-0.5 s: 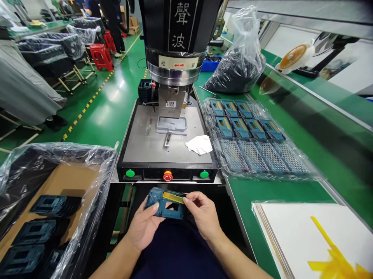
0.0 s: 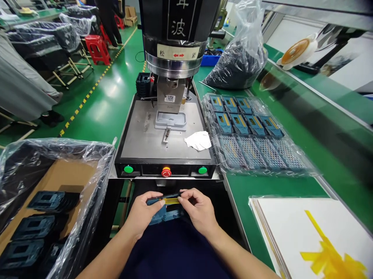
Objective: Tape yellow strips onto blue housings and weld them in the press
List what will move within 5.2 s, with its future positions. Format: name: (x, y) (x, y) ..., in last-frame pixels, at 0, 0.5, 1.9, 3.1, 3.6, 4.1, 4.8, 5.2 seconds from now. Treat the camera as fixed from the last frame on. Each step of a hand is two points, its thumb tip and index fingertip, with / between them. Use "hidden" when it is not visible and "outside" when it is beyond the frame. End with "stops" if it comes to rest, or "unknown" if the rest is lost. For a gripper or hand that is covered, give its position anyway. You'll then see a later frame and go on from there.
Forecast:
blue plastic housing: (166, 209) (166, 208) (180, 131) (167, 117) (172, 118) stops
yellow strip: (171, 201) (171, 198) (176, 135) (164, 120) (169, 120) (169, 120) hidden hidden
left hand: (166, 199)/(162, 195) (163, 198)/(160, 196) (143, 143)/(132, 134) (143, 143)/(136, 137) (142, 152)/(136, 142) unknown
right hand: (179, 197)/(181, 198) (181, 195)/(181, 188) (191, 143)/(185, 123) (168, 126)/(167, 121) (173, 137)/(175, 127) (192, 184)/(201, 172) (201, 171)/(198, 160) (191, 136)/(189, 129)

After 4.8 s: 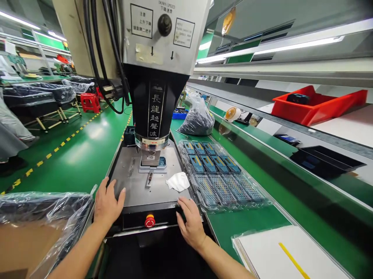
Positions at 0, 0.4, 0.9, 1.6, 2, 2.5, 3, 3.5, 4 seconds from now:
blue plastic housing: (154, 162) (154, 162) (152, 163) (151, 162) (149, 182) (158, 250) (152, 259) (153, 254) (179, 205)
yellow strip: hidden hidden hidden (148, 164) (150, 187) (156, 240) (151, 248) (154, 244) (180, 195)
left hand: (123, 190)/(115, 181) (124, 187)/(116, 182) (124, 187)/(116, 182) (124, 187)/(117, 182) (121, 188)/(117, 181) (151, 230)/(150, 227) (146, 239)/(144, 236) (146, 230)/(144, 221) (151, 196)/(146, 191)
right hand: (181, 214)/(177, 201) (170, 178)/(168, 172) (157, 168)/(158, 165) (153, 164)/(154, 166) (155, 184)/(158, 188) (159, 236)/(163, 237) (157, 243)/(153, 243) (163, 241)/(157, 236) (191, 225)/(189, 197)

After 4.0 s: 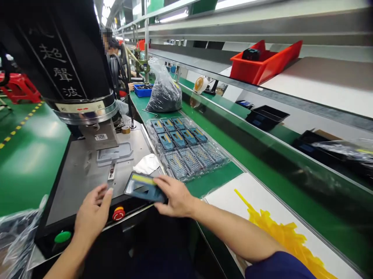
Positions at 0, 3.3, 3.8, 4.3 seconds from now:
blue plastic housing: (146, 188) (186, 122) stops
yellow strip: (241, 198) hidden (242, 197) (236, 189)
right hand: (158, 204)/(153, 179) (201, 179)/(200, 178) (245, 206)/(248, 204) (237, 195)/(234, 192)

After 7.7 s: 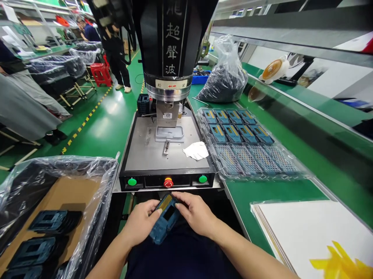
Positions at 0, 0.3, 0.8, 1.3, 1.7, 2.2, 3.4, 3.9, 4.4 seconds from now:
blue plastic housing: (164, 219) (164, 219) (159, 176) (171, 137) (169, 130) (167, 131) (170, 130) stops
yellow strip: (164, 205) (161, 208) (155, 178) (169, 141) (168, 134) (165, 134) (166, 133) (166, 133) hidden
left hand: (164, 211)/(165, 206) (167, 206)/(170, 191) (157, 174)/(154, 169) (145, 155)/(136, 148) (145, 156)/(136, 150) (145, 155)/(137, 149) (146, 194)/(140, 182) (148, 195)/(141, 182) (141, 170)/(133, 158)
right hand: (177, 204)/(168, 194) (172, 196)/(163, 188) (171, 190)/(167, 167) (181, 147)/(175, 132) (178, 137)/(174, 132) (172, 132)/(171, 132) unknown

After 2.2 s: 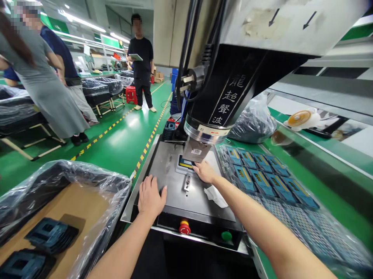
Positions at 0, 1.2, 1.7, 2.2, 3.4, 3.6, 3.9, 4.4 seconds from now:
blue plastic housing: (189, 164) (194, 164) (194, 164) (194, 164) (192, 163) (190, 163) (190, 164) (212, 244)
yellow strip: (186, 166) (189, 166) (189, 166) hidden (190, 166) (187, 165) (187, 166) (210, 234)
left hand: (164, 187)/(157, 177) (154, 234)/(153, 217) (157, 236)/(154, 218) (159, 206)/(154, 190) (162, 186)/(156, 176) (162, 186)/(156, 176) (162, 186)/(157, 177) (193, 218)/(190, 210)

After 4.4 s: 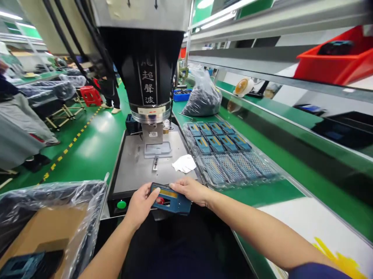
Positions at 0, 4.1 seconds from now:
blue plastic housing: (170, 199) (215, 167)
yellow strip: (168, 193) (217, 164)
left hand: (157, 188)/(157, 184) (162, 229)/(166, 231)
right hand: (169, 185)/(175, 194) (227, 201)/(228, 199)

